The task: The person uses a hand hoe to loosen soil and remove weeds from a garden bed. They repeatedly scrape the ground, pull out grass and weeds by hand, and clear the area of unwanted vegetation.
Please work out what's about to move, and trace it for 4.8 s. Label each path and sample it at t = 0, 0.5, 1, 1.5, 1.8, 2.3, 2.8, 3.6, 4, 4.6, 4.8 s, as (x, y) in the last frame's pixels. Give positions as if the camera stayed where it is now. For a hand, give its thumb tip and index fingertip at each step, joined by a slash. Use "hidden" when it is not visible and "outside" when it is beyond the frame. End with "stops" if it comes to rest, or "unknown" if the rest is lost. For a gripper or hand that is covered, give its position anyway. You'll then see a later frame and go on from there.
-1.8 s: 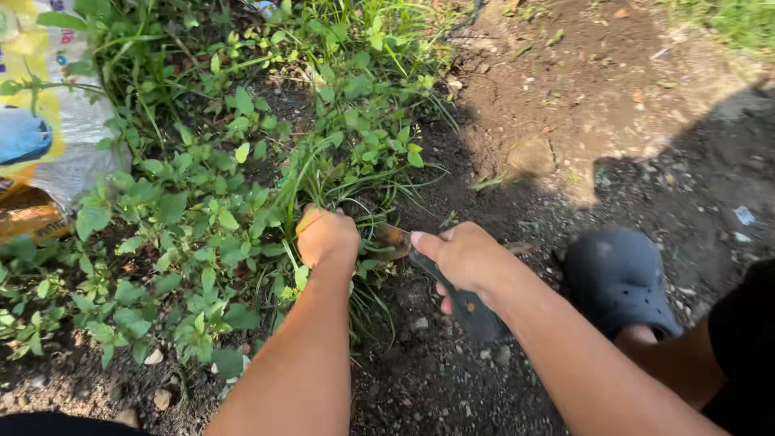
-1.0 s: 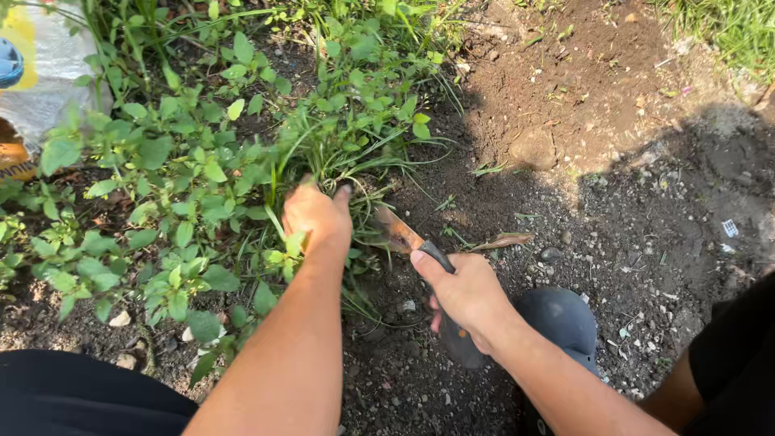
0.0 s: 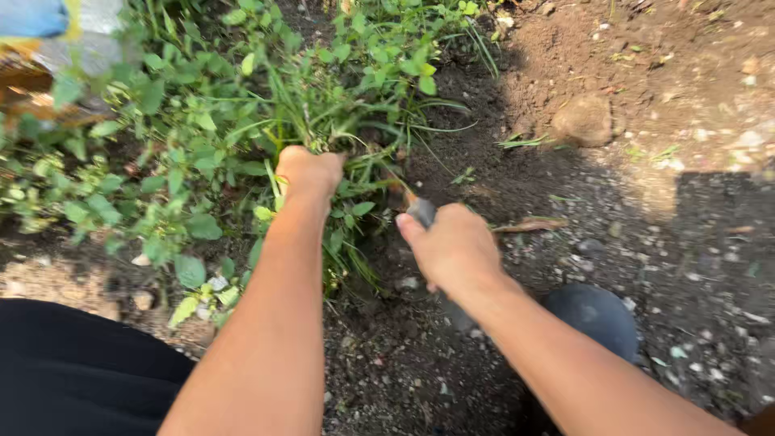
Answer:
rusty scraper with gray handle: (426, 226) (514, 211) (455, 214) (476, 181) (477, 174) (502, 165) (425, 222) (475, 194) (475, 202) (445, 261) (468, 243)
clump of long grass and leafy weeds: (321, 124) (381, 87) (396, 69) (306, 79) (292, 64) (242, 94) stops
tuft of grass with muddy roots: hidden hidden hidden (338, 213) (338, 213) (338, 213) (325, 184) (291, 179) (298, 218) (307, 213) (310, 183)
left hand: (341, 159)/(319, 164) (379, 138)/(362, 111) (372, 114)/(360, 99) (284, 123)/(259, 109) (285, 93)/(239, 80) (355, 187)/(347, 129) (345, 150)/(318, 149) (334, 163)/(332, 156) (345, 215)/(326, 214) (319, 154)/(301, 155) (306, 141)/(290, 123)
right hand: (411, 221)/(439, 255) (482, 195)/(515, 241) (451, 193)/(457, 228) (458, 162)/(477, 209) (465, 159)/(481, 205) (483, 168)/(511, 210) (403, 199)/(434, 249) (453, 186)/(485, 221) (448, 193)/(486, 236) (411, 245)/(456, 286) (458, 226)/(473, 268)

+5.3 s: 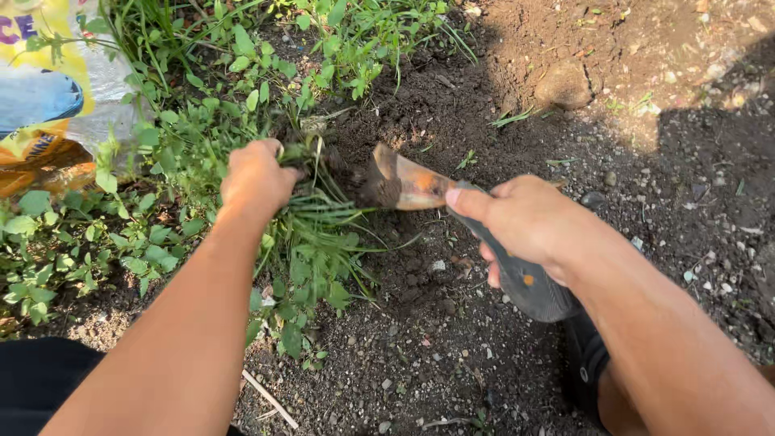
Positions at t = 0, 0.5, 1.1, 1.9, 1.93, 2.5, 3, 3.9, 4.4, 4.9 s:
rusty scraper with gray handle: (466, 212) (467, 214) (479, 218) (380, 304) (379, 302) (408, 267) (474, 241) (383, 283) (407, 229) (386, 242)
tuft of grass with muddy roots: (297, 194) (292, 145) (285, 154) stops
bunch of broadleaf weeds: (309, 272) (309, 272) (309, 272) (293, 255) (288, 247) (310, 267) (306, 251) (280, 227) (259, 204) (239, 174)
left hand: (297, 178)/(283, 167) (283, 136)/(266, 99) (371, 232)/(330, 166) (297, 217)/(296, 218) (291, 207)/(288, 211) (308, 233)/(259, 224) (301, 258)/(290, 259) (285, 214)/(288, 203) (267, 172)/(271, 189) (259, 146)/(258, 161)
right hand: (447, 194)/(480, 234) (452, 196)/(478, 234) (460, 198)/(489, 240) (382, 283)/(384, 327) (386, 280)/(390, 324) (391, 246)/(407, 284) (449, 224)/(492, 267) (367, 258)/(392, 301) (383, 210)/(411, 239) (393, 220)/(400, 269)

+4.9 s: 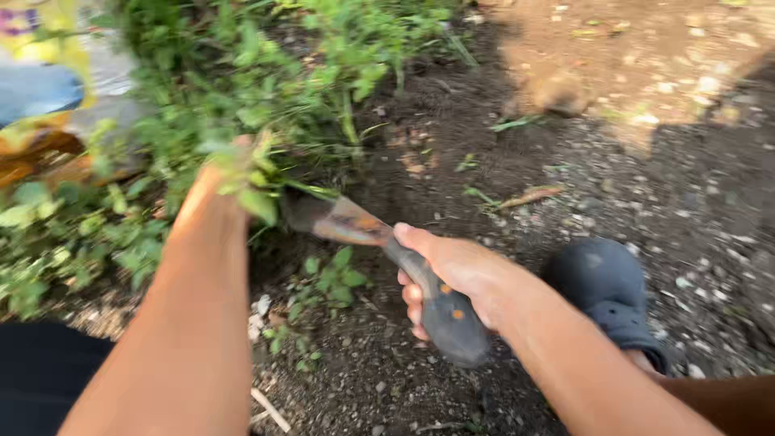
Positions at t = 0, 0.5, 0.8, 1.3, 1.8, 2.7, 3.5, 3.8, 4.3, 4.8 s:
rusty scraper with gray handle: (397, 252) (404, 238) (405, 243) (508, 210) (484, 217) (407, 214) (432, 191) (438, 193) (433, 191) (425, 219)
tuft of grass with muddy roots: (303, 127) (303, 127) (303, 127) (303, 127) (278, 100) hidden hidden hidden hidden hidden
bunch of broadleaf weeds: (252, 176) (254, 168) (233, 174) (214, 56) hidden hidden hidden hidden hidden hidden
tangled bunch of grass and weeds: hidden hidden hidden hidden (217, 184) (261, 194) (257, 180) (254, 148) (242, 71) (251, 127)
small broadleaf seedling: (331, 279) (331, 279) (331, 279) (331, 279) (331, 279) (331, 279) (331, 279) (331, 279) (331, 279) (308, 294)
left hand: (269, 149)/(266, 163) (258, 138)/(254, 155) (212, 118)/(239, 143) (239, 48)/(139, 66) (338, 166)/(326, 108) (307, 170)/(283, 175) (286, 138)/(255, 83) (278, 170)/(255, 123) (261, 94)/outside (338, 254)/(295, 227)
right hand: (406, 231)/(410, 280) (388, 205)/(389, 248) (403, 216)/(416, 268) (497, 181)/(512, 237) (482, 196)/(497, 243) (392, 185)/(412, 223) (433, 164)/(443, 211) (434, 167)/(444, 214) (429, 165)/(442, 211) (408, 199)/(435, 239)

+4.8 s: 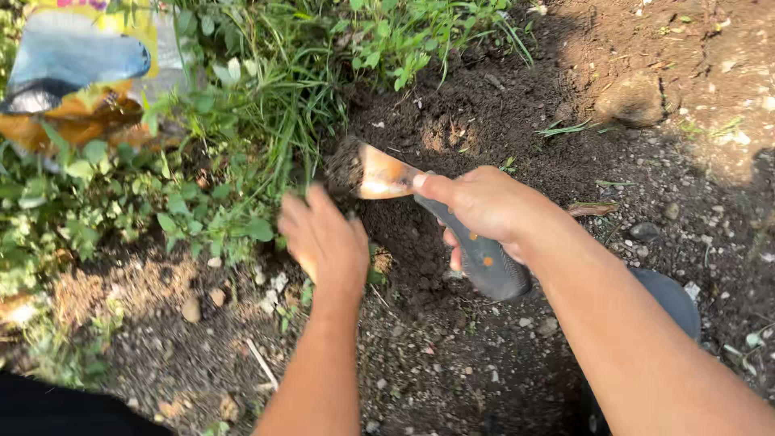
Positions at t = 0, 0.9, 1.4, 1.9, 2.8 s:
rusty scraper with gray handle: (431, 203) (352, 296) (339, 264) (333, 257) (258, 316)
small broadleaf seedling: (324, 258) (271, 286) (219, 338) hidden hidden
small leafy weed sprig: hidden outside outside (189, 297) (187, 330)
left hand: (350, 228)/(310, 197) (279, 277)/(278, 264) (231, 319)/(222, 323) (235, 269)/(226, 268) (234, 314)/(226, 310)
right hand: (415, 181)/(440, 226) (328, 272)/(348, 299) (318, 264)/(365, 282) (311, 241)/(346, 270) (236, 302)/(280, 327)

